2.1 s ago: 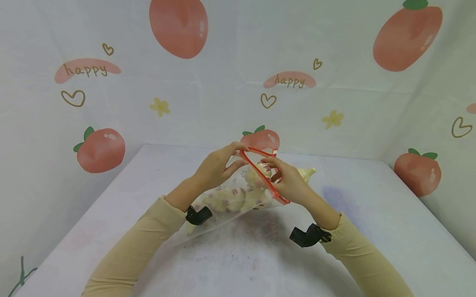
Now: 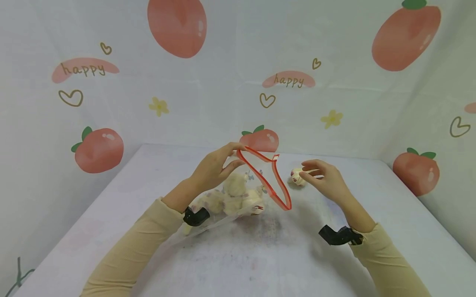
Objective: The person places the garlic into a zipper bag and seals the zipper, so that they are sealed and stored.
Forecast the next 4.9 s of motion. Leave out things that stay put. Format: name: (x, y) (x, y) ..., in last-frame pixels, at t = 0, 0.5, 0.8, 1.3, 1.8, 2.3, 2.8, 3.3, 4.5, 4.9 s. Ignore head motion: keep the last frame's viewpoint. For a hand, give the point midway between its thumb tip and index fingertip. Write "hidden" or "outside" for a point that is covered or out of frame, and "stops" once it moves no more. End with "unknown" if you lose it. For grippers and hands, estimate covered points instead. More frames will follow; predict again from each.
white garlic bulb with purple streaks: (299, 177) (299, 177) (299, 177) (299, 177) (300, 175) (300, 174) (301, 174) (305, 172) (309, 167) (307, 163)
left hand: (242, 157) (241, 157) (240, 156) (237, 150) stops
right hand: (300, 170) (306, 170) (307, 170) (306, 174) (301, 175) (298, 174) (298, 174) (301, 172) (307, 165) (306, 162)

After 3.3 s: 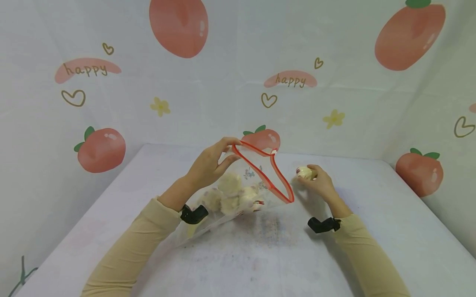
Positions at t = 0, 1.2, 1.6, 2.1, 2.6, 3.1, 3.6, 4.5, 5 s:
white garlic bulb with purple streaks: (306, 173) (310, 168) (308, 164) (306, 162) (303, 160) (301, 159) (294, 162) (278, 168) (271, 170)
right hand: (303, 172) (309, 166) (307, 162) (305, 161) (302, 160) (299, 160) (292, 164) (276, 171) (271, 172)

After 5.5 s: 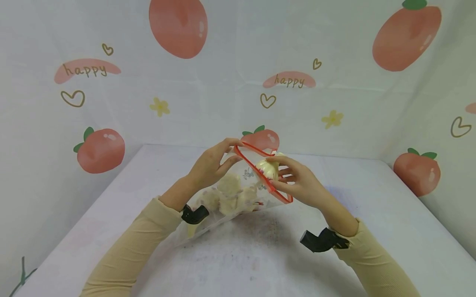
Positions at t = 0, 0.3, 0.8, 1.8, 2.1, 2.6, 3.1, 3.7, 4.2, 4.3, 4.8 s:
white garlic bulb with purple streaks: (268, 170) (265, 171) (254, 178) hidden hidden hidden hidden hidden hidden hidden hidden
left hand: (238, 152) (240, 153) (242, 154) (242, 154) (242, 155) (245, 159) (255, 171) (278, 219) (276, 226) (275, 226) (261, 223)
right hand: (267, 173) (264, 175) (256, 179) (262, 182) (271, 177) (283, 165) (280, 169) (284, 170) (285, 171) (285, 172) (293, 172)

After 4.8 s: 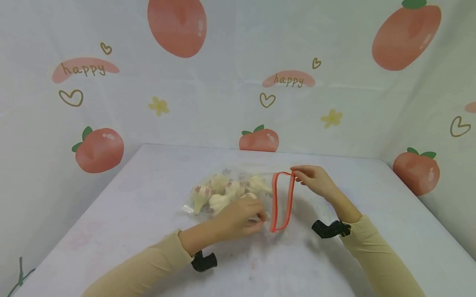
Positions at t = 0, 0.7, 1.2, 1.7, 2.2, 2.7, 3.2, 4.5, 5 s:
clear zipper bag with red seal: (239, 196) (246, 191) (247, 190) (246, 190) (245, 188) (245, 189) stops
left hand: (261, 223) (246, 232) (249, 238) (246, 238) (241, 237) (237, 238) (246, 215) (292, 167) (293, 170)
right hand: (292, 172) (299, 174) (297, 175) (298, 179) (298, 180) (298, 177) (298, 178) (291, 180) (291, 178)

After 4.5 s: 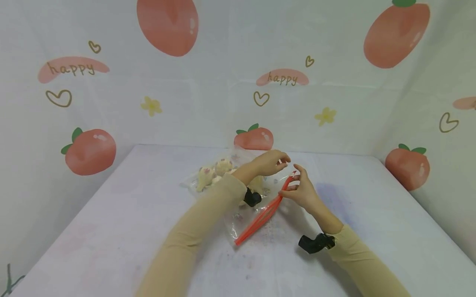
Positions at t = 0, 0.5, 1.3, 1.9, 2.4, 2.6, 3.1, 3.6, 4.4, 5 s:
right hand: (286, 178) (286, 177) (288, 174) (289, 174) (287, 178) (286, 180) (283, 185) (281, 190) (277, 197) (273, 204)

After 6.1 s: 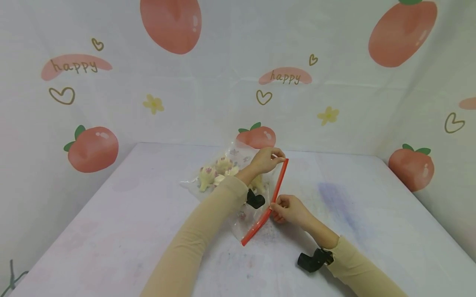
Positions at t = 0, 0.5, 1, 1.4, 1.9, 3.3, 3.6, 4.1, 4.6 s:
left hand: (284, 160) (284, 159) (284, 157) (284, 157) (284, 154) (281, 149) (280, 147) (278, 144) (277, 143)
right hand: (271, 211) (268, 213) (267, 215) (265, 218) (264, 219) (262, 227) (261, 229) (260, 230) (261, 233)

